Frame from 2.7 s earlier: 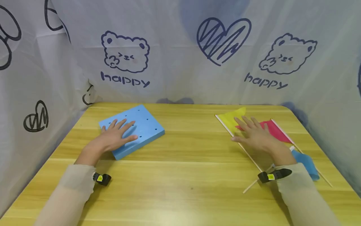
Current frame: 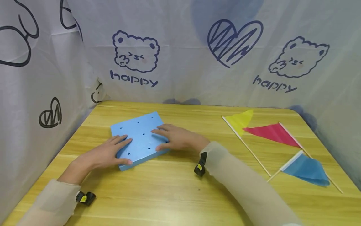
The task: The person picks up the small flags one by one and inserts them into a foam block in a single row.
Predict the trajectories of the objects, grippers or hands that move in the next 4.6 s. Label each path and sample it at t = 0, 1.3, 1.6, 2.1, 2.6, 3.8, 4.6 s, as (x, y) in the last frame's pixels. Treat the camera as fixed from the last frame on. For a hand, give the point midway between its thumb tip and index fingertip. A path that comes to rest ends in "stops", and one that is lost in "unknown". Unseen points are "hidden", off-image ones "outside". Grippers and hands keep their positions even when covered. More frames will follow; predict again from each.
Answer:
blue foam block with holes: (140, 139) (149, 143) (153, 144) (162, 145) (173, 146) (199, 150) (210, 159)
left hand: (134, 149) (139, 153) (143, 154) (151, 154) unknown

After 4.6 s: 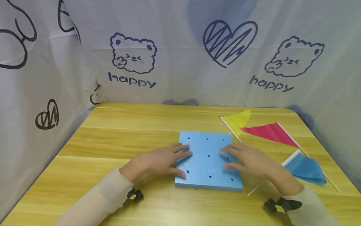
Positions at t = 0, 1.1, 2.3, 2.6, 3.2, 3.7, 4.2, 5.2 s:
yellow flag on a stick: (237, 130) (237, 130) (238, 130) (238, 130) (238, 125) (240, 113) (243, 107) (236, 97)
left hand: (187, 162) (182, 156) unknown
right hand: (218, 157) (238, 139) (243, 145) (243, 145) (242, 137) (239, 131) (237, 126) (228, 118)

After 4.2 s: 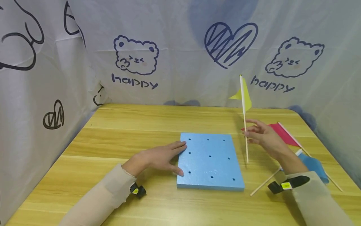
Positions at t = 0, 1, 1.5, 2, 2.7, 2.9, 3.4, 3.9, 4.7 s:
yellow flag on a stick: (244, 107) (237, 96) (217, 95) (205, 93) (191, 89) (191, 88) (189, 89) (187, 94) (188, 96)
right hand: (239, 126) (229, 118) (215, 118) (203, 115) (190, 111) (188, 111) (185, 110) (184, 117) (185, 120)

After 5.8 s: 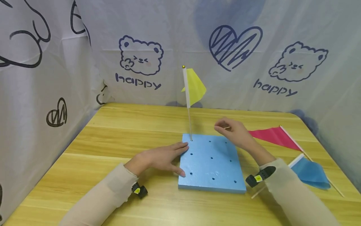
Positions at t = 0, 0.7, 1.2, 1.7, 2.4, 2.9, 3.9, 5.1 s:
blue flag on a stick: (300, 169) (300, 169) (300, 169) (300, 169) (303, 165) (298, 165) (292, 163) (285, 160)
right hand: (212, 127) (234, 140) (253, 150) (264, 162) (265, 174) (264, 178) (267, 176) (270, 170)

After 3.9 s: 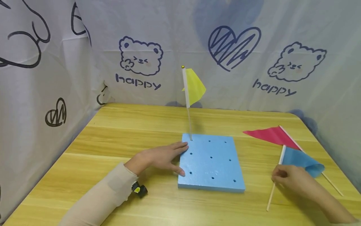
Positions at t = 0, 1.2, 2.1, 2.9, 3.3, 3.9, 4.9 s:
blue flag on a stick: (288, 161) (281, 158) (269, 156) (253, 130) (250, 118) (240, 106) (221, 90)
right hand: (266, 175) (269, 170) (269, 168) (255, 149) (247, 140) (235, 126) (215, 110)

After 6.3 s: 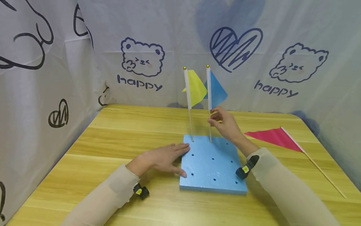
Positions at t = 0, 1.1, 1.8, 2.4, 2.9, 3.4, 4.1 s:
right hand: (206, 117) (208, 119) (206, 122) (211, 122) (223, 124) (241, 127) (266, 135)

